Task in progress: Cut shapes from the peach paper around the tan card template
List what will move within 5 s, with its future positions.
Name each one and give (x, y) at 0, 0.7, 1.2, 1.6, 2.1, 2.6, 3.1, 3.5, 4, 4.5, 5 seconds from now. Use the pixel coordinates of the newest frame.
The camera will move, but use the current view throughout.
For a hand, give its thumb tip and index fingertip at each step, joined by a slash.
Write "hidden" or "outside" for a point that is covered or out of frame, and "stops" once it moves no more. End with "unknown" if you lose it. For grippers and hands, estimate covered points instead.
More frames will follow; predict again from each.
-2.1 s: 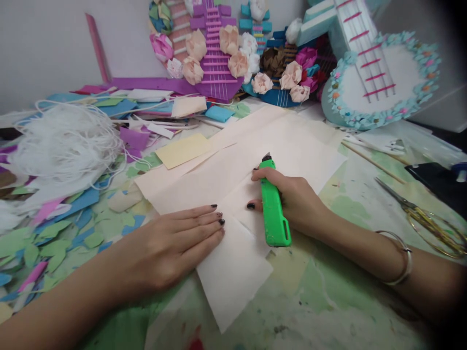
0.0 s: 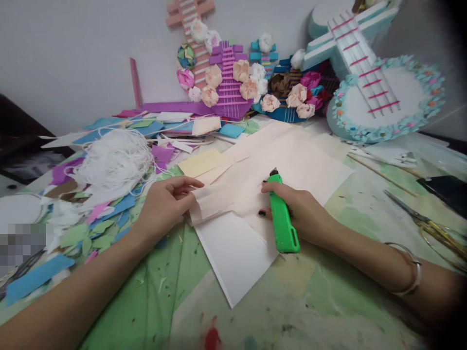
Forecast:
green utility knife: (282, 214) (283, 215) (282, 218) (283, 216) (282, 218) (279, 229) (302, 210) (344, 195) (318, 196) (306, 206) (311, 204)
tan card template: (201, 162) (201, 162) (201, 162) (207, 162) (211, 160) (204, 149) (208, 123) (286, 175) (270, 191) (257, 206) (257, 202)
peach paper sheet: (255, 170) (253, 172) (253, 173) (253, 174) (253, 174) (248, 166) (244, 159) stops
left hand: (201, 197)/(202, 189) (183, 204)/(172, 212) (179, 169)/(171, 168) (200, 159)/(194, 160) (207, 157)/(208, 158) (197, 147)/(194, 148) (187, 111)/(188, 129) (275, 188)/(261, 183) (255, 217)/(246, 203) (240, 194)/(243, 205) (240, 194)/(243, 200)
right hand: (263, 211)/(262, 194) (264, 212)/(262, 195) (264, 216)/(261, 197) (266, 215)/(263, 196) (264, 219)/(261, 198) (262, 229)/(256, 207) (276, 202)/(276, 183) (299, 189)/(293, 171) (286, 193)/(288, 178) (274, 210)/(272, 195) (282, 208)/(277, 187)

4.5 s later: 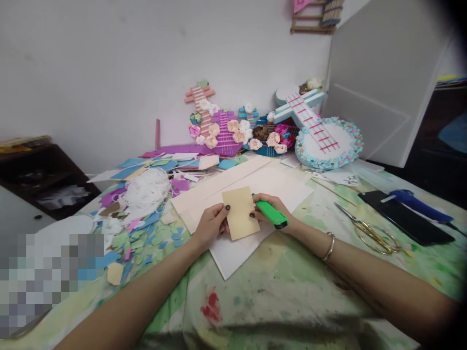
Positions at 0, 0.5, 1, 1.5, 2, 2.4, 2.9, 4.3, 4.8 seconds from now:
green utility knife: (271, 212) (272, 209) (273, 209) (269, 218) (266, 221) (264, 222) (263, 222) (262, 224) (252, 240)
tan card template: (241, 213) (240, 211) (243, 209) (241, 218) (238, 222) (238, 220) (237, 220) (236, 218) (234, 221)
left hand: (230, 206)/(233, 215) (230, 207)/(233, 212) (236, 212)/(232, 220) (251, 248)/(244, 261) (238, 232)/(238, 240) (211, 212)/(213, 213) (205, 213)/(214, 215) (217, 214)/(227, 207) unknown
right hand: (251, 215)/(251, 207) (254, 212)/(253, 201) (256, 209)/(257, 200) (257, 215)/(254, 205) (253, 218)/(251, 208) (253, 224)/(248, 213) (256, 223)/(247, 212) (256, 224)/(248, 215) (245, 246)/(241, 225)

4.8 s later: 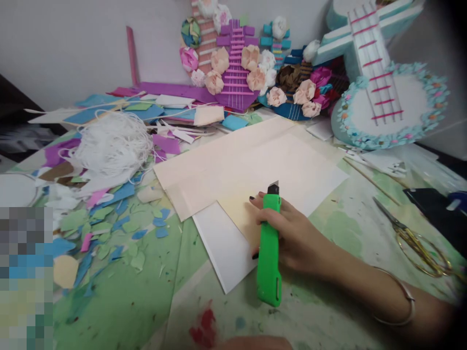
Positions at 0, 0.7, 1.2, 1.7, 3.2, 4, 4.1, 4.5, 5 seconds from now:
green utility knife: (269, 248) (311, 216) (315, 224) (313, 226) (306, 224) stops
tan card template: (244, 216) (261, 216) (261, 214) (257, 213) stops
right hand: (256, 251)/(255, 223) (293, 225)/(285, 198) (296, 223)/(288, 212) (296, 226)/(284, 216) (292, 223)/(285, 217) (296, 221)/(290, 219) (296, 221)/(290, 219) (296, 222)/(288, 218) (294, 221)/(284, 217)

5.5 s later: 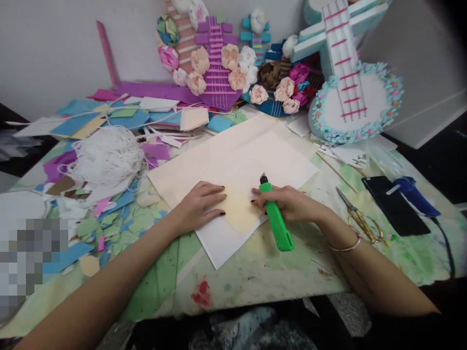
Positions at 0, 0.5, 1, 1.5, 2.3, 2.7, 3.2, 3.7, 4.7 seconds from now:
green utility knife: (276, 216) (276, 216) (275, 214) (275, 215) (274, 215) (274, 216) (273, 217) (273, 217) (274, 169)
left hand: (224, 210)/(229, 199) (223, 205)/(228, 196) (224, 205)/(229, 196) (224, 206)/(228, 197) (224, 206)/(229, 198) (224, 206)/(228, 198) (231, 214)/(237, 203) (251, 223)/(237, 199) (248, 220)/(237, 199)
right hand: (269, 213)/(260, 211) (269, 212)/(260, 210) (269, 212)/(260, 210) (269, 213)/(260, 211) (269, 212)/(257, 210) (269, 212)/(257, 210) (269, 214)/(256, 211) (267, 214)/(255, 209) (254, 166)/(249, 164)

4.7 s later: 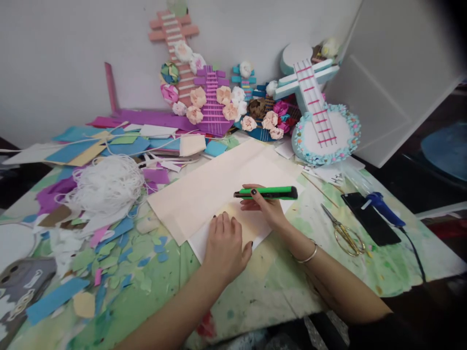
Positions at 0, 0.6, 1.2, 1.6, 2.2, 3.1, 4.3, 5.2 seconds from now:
green utility knife: (267, 193) (260, 203) (259, 203) (258, 203) (259, 203) (258, 206) stops
right hand: (251, 191)/(245, 188) (243, 202)/(238, 196) (241, 203)/(236, 196) (241, 203)/(237, 196) (241, 203)/(237, 196) (241, 205)/(236, 198) stops

